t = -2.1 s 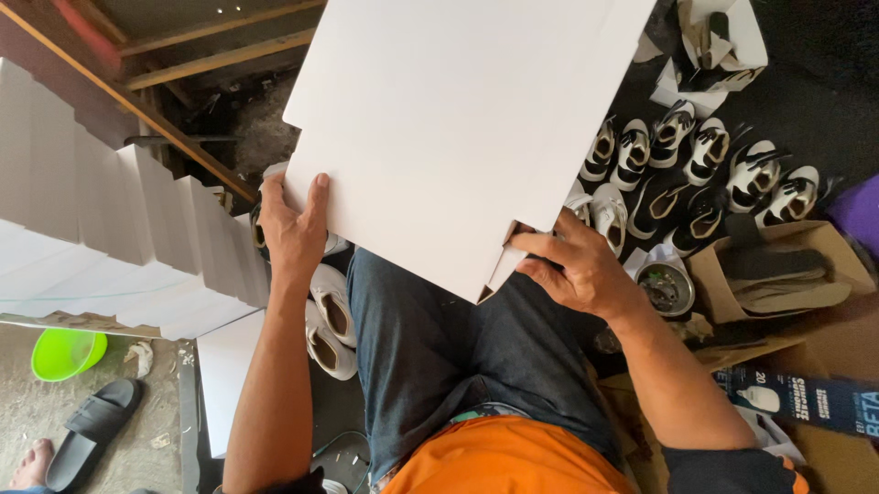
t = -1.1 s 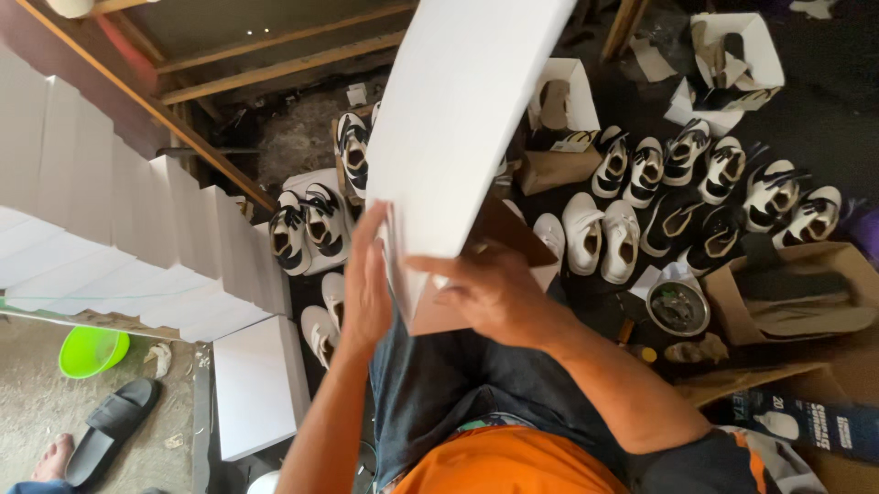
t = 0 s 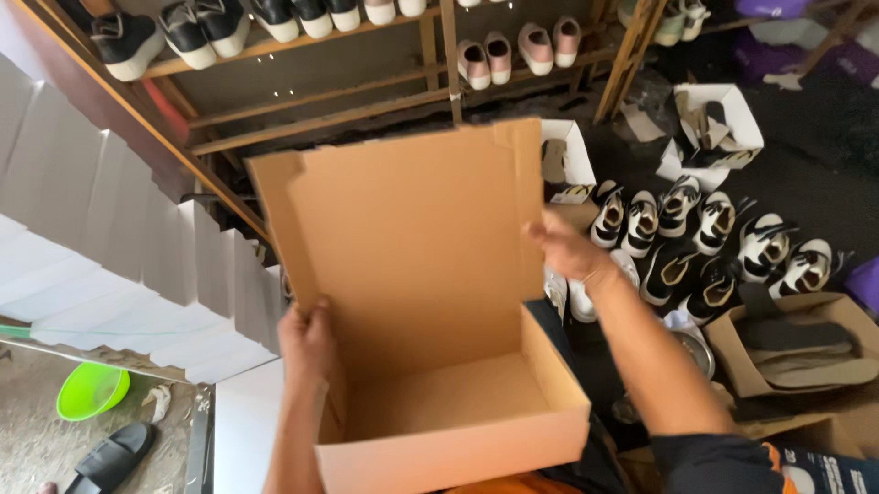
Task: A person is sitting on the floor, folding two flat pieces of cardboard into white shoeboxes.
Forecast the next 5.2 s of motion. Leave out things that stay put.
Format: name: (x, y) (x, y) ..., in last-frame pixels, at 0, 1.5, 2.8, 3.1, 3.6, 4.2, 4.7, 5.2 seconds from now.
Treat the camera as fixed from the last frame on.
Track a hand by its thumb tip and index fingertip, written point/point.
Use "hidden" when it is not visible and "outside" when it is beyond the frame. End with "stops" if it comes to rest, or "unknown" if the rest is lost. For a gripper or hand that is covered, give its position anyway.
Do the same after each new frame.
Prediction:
white cardboard shoebox: (429, 336) (450, 386) (452, 400) (446, 404) (448, 418) (468, 411) (476, 407) (480, 415)
left hand: (322, 303)/(330, 305) (332, 241)/(318, 250) (330, 248)/(331, 231) (329, 253)/(327, 241) (357, 280)/(365, 289) (392, 290)/(394, 291) (390, 290)/(397, 291) (397, 295)/(382, 290)
right hand: (515, 222)/(500, 195) (534, 215)/(533, 211) (512, 224)/(507, 206) (493, 244)/(490, 234) (501, 250)/(482, 263) (484, 276)/(487, 281) (493, 270)/(478, 257) (497, 273)/(516, 255)

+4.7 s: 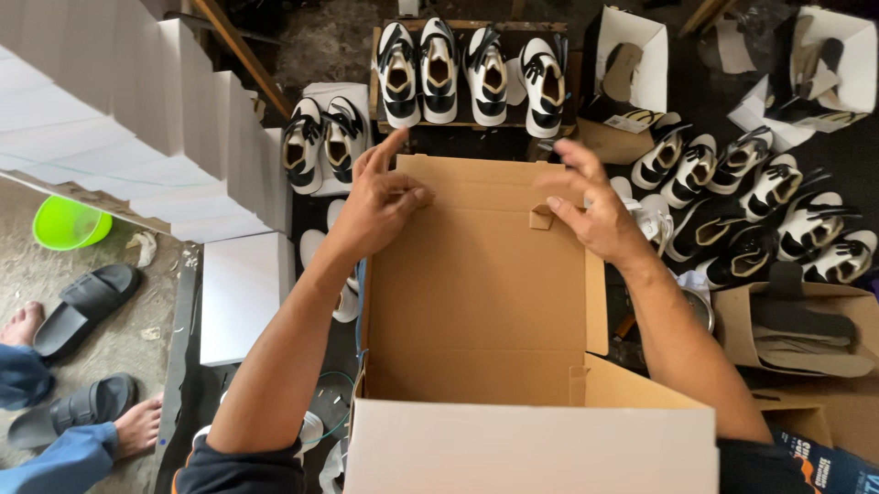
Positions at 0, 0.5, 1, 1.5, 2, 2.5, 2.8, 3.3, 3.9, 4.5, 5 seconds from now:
white cardboard shoebox: (494, 346) (497, 353) (490, 367) (492, 366) (493, 365) (494, 366) (495, 363) (492, 365) (487, 365) stops
left hand: (422, 196)/(430, 198) (429, 204)/(412, 193) (435, 227)/(425, 212) (429, 207)/(433, 200) (424, 212)/(435, 203) (420, 209)/(424, 208) (414, 201)/(419, 207) (416, 198)/(421, 204) (411, 199)/(421, 202) (407, 204)/(420, 205) (417, 205)/(421, 207)
right hand: (550, 199)/(537, 179) (551, 202)/(582, 186) (564, 228)/(567, 232) (550, 215)/(552, 210) (553, 212)/(553, 216) (546, 218)/(548, 219) (551, 214)/(554, 220) (558, 209)/(563, 215) (555, 212)/(559, 217) (553, 215)/(559, 217) (546, 213)/(551, 220)

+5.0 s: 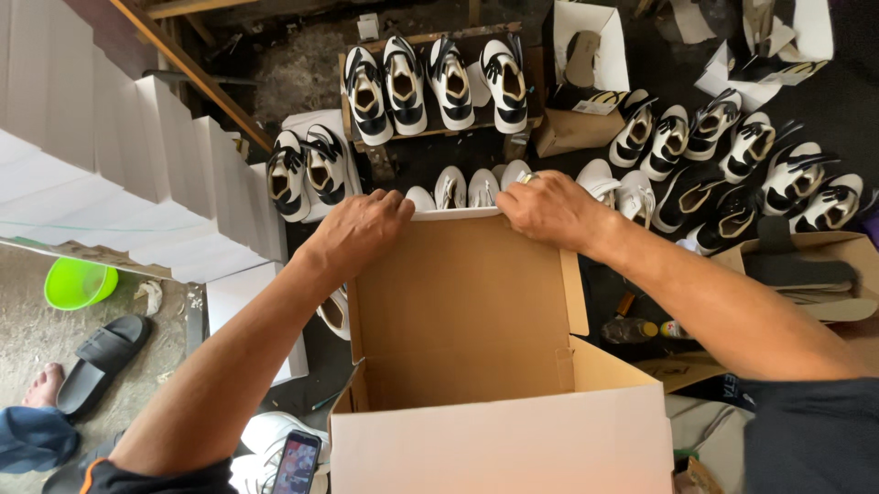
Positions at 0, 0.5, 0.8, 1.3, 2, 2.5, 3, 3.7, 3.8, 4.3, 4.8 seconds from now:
white cardboard shoebox: (475, 362) (483, 361) (513, 375) (500, 267) (453, 175) (453, 172) (447, 170) (224, 365) (205, 371) (214, 347) (228, 337)
left hand: (390, 216)/(394, 217) (348, 283)/(360, 236) (351, 352)/(352, 318) (333, 249)/(353, 204) (335, 158)/(345, 118) (323, 167)/(356, 155) (348, 176)/(329, 163) (203, 425)/(181, 447) (197, 426)/(178, 448) (254, 383)/(216, 409) (256, 382)/(216, 413)
right hand: (514, 206)/(519, 212) (558, 230)/(543, 208) (642, 313)/(631, 274) (686, 206)/(653, 210) (606, 126)/(547, 113) (561, 146)/(538, 142) (551, 154)/(532, 131) (523, 184)/(518, 184) (516, 187)/(513, 194) (516, 191)/(517, 196) (510, 199)/(511, 201)

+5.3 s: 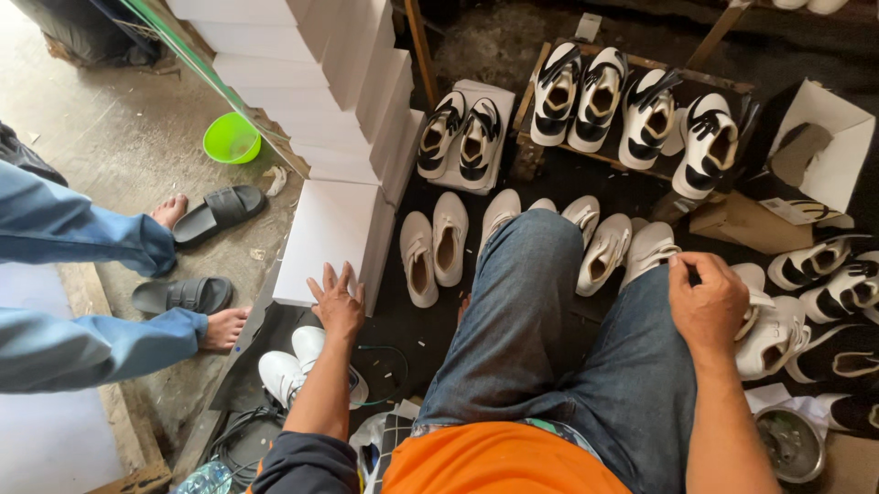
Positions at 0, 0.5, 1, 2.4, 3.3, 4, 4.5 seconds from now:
left hand: (362, 286)/(349, 265) (486, 207)/(488, 198) (579, 246)/(574, 230) (541, 355)/(557, 331) (551, 357)/(568, 336) (566, 360)/(578, 341) (605, 351)/(600, 355)
right hand: (680, 259)/(679, 262) (688, 265)/(686, 266) (668, 276)/(680, 269) outside outside outside unknown

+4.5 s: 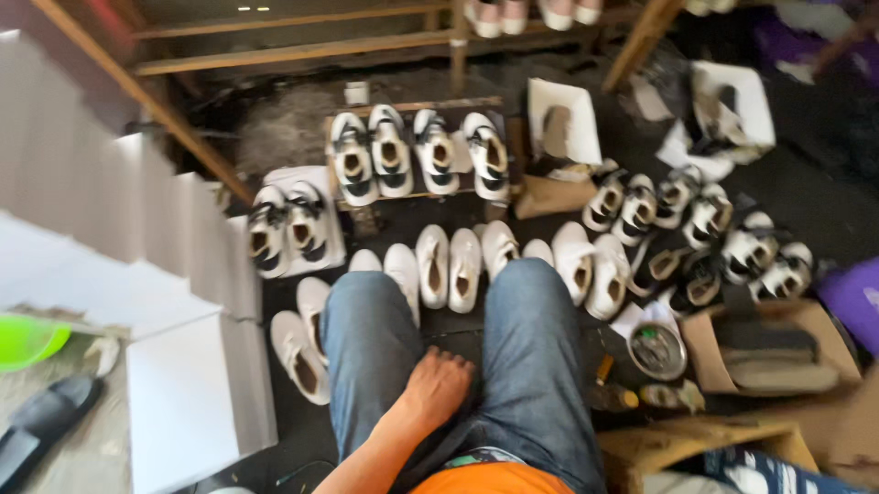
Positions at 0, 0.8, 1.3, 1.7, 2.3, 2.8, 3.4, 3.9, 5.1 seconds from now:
brown and white cardboard shoebox blank: (873, 341) (542, 192) (450, 254) (458, 265) (482, 268) (484, 265) (486, 267) (485, 267) (457, 259)
left hand: (465, 377)/(464, 382) (318, 279)/(344, 268) (331, 297)/(291, 262) (320, 319)/(269, 273) (337, 323)/(324, 285) (337, 324)/(325, 289) (341, 323)/(332, 288) (341, 325)/(331, 290) (338, 359)/(309, 324)

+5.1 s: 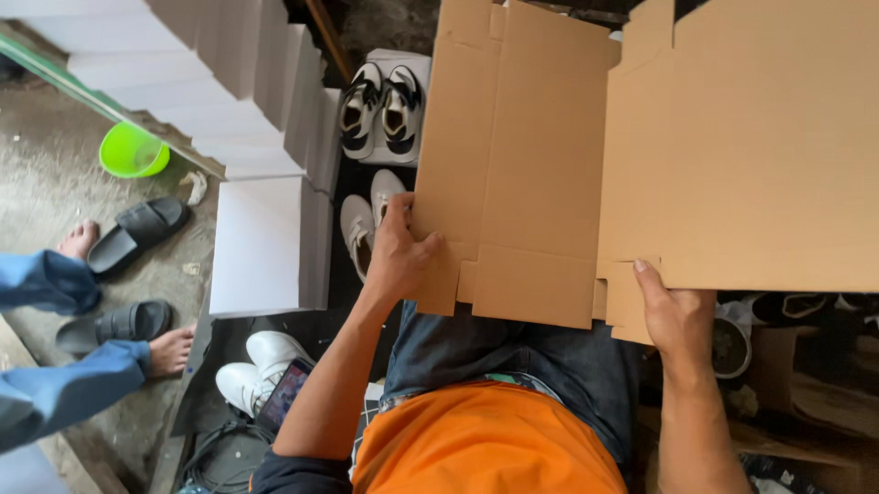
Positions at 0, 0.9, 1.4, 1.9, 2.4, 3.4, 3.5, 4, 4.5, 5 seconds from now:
brown and white cardboard shoebox blank: (625, 158) (627, 165) (627, 163) (624, 169) (650, 170) (630, 184) (634, 188) (626, 182) (652, 167) (643, 160)
left hand: (436, 236)/(417, 194) (425, 234)/(424, 228) (425, 236)/(426, 231) (432, 229)/(435, 248) (437, 232)/(434, 241) (424, 239)/(409, 204) (430, 251)/(449, 242) (570, 269)/(531, 248) (555, 222)/(523, 209) (540, 228)/(505, 215)
right hand: (634, 259)/(667, 230) (640, 268)/(655, 248) (640, 269)/(664, 244) (632, 269)/(662, 241) (643, 270)/(665, 245) (646, 270)/(675, 243) (646, 268)/(675, 246) (647, 236)/(655, 233) (691, 262)/(712, 249) (662, 230)/(663, 232)

